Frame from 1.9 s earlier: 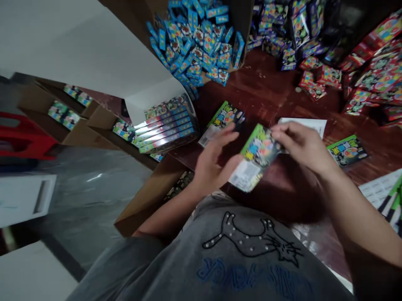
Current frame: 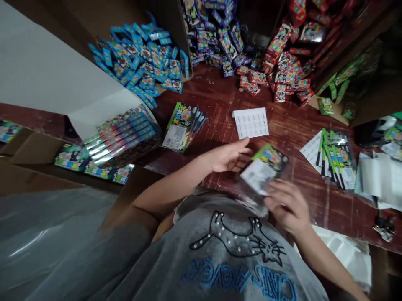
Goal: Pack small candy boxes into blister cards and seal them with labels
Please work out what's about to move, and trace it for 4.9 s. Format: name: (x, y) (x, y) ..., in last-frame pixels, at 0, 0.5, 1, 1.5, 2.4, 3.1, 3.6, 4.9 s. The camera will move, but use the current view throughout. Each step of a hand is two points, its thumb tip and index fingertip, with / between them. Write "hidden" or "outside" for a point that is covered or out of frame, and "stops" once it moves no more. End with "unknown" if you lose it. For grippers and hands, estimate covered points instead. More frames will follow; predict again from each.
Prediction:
green and black card sleeve: (264, 170) (211, 168) (218, 169) (225, 163) (216, 154) (216, 154) (216, 154) (215, 147)
purple candy box: hidden hidden hidden hidden (259, 116) (261, 155) stops
green candy box: (325, 106) (325, 106) (325, 106) (325, 106) (325, 106) hidden hidden (293, 162)
left hand: (253, 145)/(254, 155) (218, 161)/(219, 162) (222, 173)/(223, 165) (207, 146)/(202, 135) unknown
right hand: (266, 202)/(262, 206) (217, 154)/(216, 143) (229, 155)/(225, 153) (228, 150)/(228, 156) (260, 111)/(254, 108) (314, 106)/(334, 98) unknown

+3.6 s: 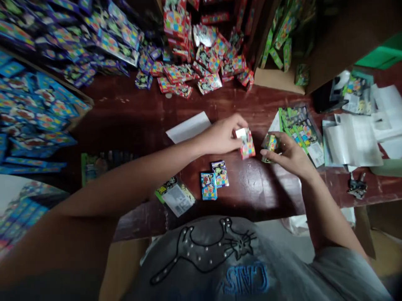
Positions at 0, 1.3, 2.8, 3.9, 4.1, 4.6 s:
green and black card sleeve: (173, 194) (168, 181) (186, 198) (207, 184) (194, 196) (196, 196)
blue candy box: (209, 186) (209, 186) (202, 198) hidden hidden hidden
purple candy box: (220, 174) (220, 174) (223, 191) hidden hidden hidden
red candy box: (246, 143) hidden hidden (234, 186) stops
green candy box: hidden (256, 169) (256, 169) (256, 169) (253, 169) (244, 170)
left hand: (237, 138)/(247, 126) (203, 215)/(206, 182) (191, 217)/(182, 188) (206, 207)/(186, 182) (172, 225)/(141, 207) outside

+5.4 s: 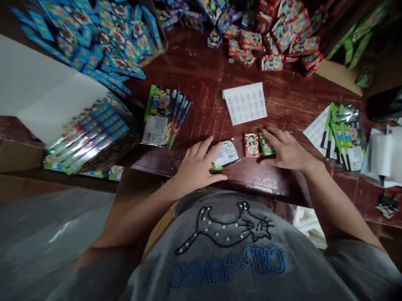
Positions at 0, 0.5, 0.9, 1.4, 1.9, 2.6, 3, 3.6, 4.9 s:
green and black card sleeve: (217, 157) (218, 156) (216, 156) (221, 158) (228, 155) (232, 156) (240, 156) (236, 160) (233, 157)
red candy box: (251, 145) (248, 150) (248, 151) (243, 152) (251, 150) hidden hidden hidden hidden
green candy box: (267, 145) (261, 151) (262, 151) (265, 144) (262, 147) (265, 121) (262, 128) hidden hidden
left hand: (222, 174)/(222, 146) (224, 167)/(230, 142) (223, 167)/(230, 143) (229, 166)/(235, 141) (236, 164)/(245, 137) (245, 134)/(240, 135) (249, 127)/(241, 132) (231, 136)/(231, 133) (237, 113)/(235, 97)
right hand: (262, 161)/(264, 130) (249, 162)/(242, 138) (253, 162)/(246, 147) (267, 163)/(267, 125) (267, 159)/(256, 139) (265, 138)/(263, 106) (263, 145)/(244, 122) (252, 142)/(255, 129) (251, 108)/(250, 80)

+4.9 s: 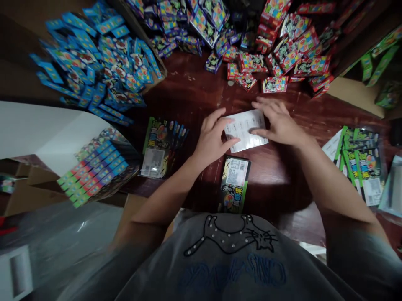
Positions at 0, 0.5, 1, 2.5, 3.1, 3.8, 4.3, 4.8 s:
green and black card sleeve: (234, 185) (234, 185) (234, 185) (234, 185) (238, 184) (239, 196) (239, 165) (252, 196)
white label sheet: (246, 130) (248, 130) (253, 129) (267, 133) (272, 117) stops
small clear seal sticker: hidden hidden hidden (295, 122) (284, 157) (243, 172) hidden hidden
left hand: (236, 142)/(234, 127) (241, 120)/(237, 114) (247, 110)/(243, 115) (264, 115)/(257, 120) (239, 156)/(241, 156) (238, 175)/(241, 169) (225, 157)/(220, 136) (245, 185)/(242, 166)
right hand: (251, 137)/(250, 107) (262, 121)/(264, 122) (273, 118)/(270, 123) (298, 121)/(289, 121) (292, 157)/(290, 157) (245, 178)/(249, 145) (289, 187)/(322, 161) (261, 185)/(300, 164)

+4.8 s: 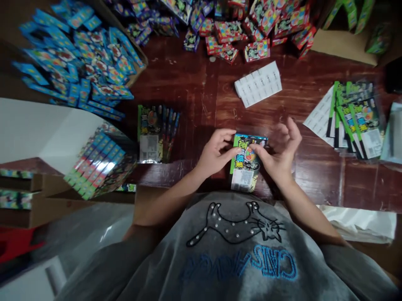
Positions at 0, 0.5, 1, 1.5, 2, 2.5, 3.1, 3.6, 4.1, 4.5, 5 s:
green and black card sleeve: (247, 163) (244, 170) (247, 172) (246, 173) (240, 178) (142, 136) (133, 138) stops
green and black card sleeve: (368, 128) (368, 128) (368, 128) (368, 128) (368, 128) (362, 120) (356, 112) (262, 142) (237, 161) (226, 148) (213, 136)
left hand: (239, 154)/(233, 136) (238, 148)/(235, 140) (245, 149)/(243, 151) (244, 158)/(242, 152) (240, 161)/(241, 157) (152, 154)/(134, 134) (187, 138)/(176, 113) (274, 138)/(273, 126) (241, 171)/(240, 155) (224, 149)/(221, 145) (135, 91)/(103, 77)
right hand: (253, 149)/(287, 118) (259, 154)/(288, 122) (258, 152)/(276, 122) (264, 158)/(274, 125) (246, 159)/(246, 148) (134, 102)/(142, 107) (342, 126)/(351, 126) (278, 125)/(272, 112) (247, 155)/(242, 154) (222, 138)/(230, 141) (189, 56)/(195, 27)

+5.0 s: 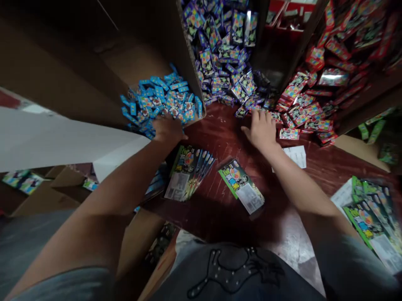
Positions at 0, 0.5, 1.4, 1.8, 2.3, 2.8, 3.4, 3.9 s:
green and black card sleeve: (241, 186) (241, 186) (241, 186) (241, 186) (243, 190) (234, 201) (237, 222) (236, 222)
blue candy box: hidden (224, 150) (276, 203) stops
purple candy box: hidden (253, 127) (292, 209) (292, 209) (292, 209) (292, 209) (289, 212) hidden
red candy box: hidden hidden hidden (317, 212) (319, 220) stops
green candy box: hidden hidden (372, 125) (342, 225) (337, 242) (329, 227) (330, 224) (331, 221)
left hand: (192, 134)/(175, 120) (222, 151)/(228, 146) (292, 133)/(293, 127) (320, 206)/(323, 208) (242, 206)/(267, 193) (240, 221)/(255, 198) (261, 224)/(276, 196) (273, 214)/(288, 184)
right hand: (242, 126)/(252, 111) (264, 122)/(258, 120) (368, 126)/(368, 126) (349, 220)/(350, 215) (323, 256)/(322, 214) (332, 242)/(332, 227) (289, 226)/(283, 196) unknown

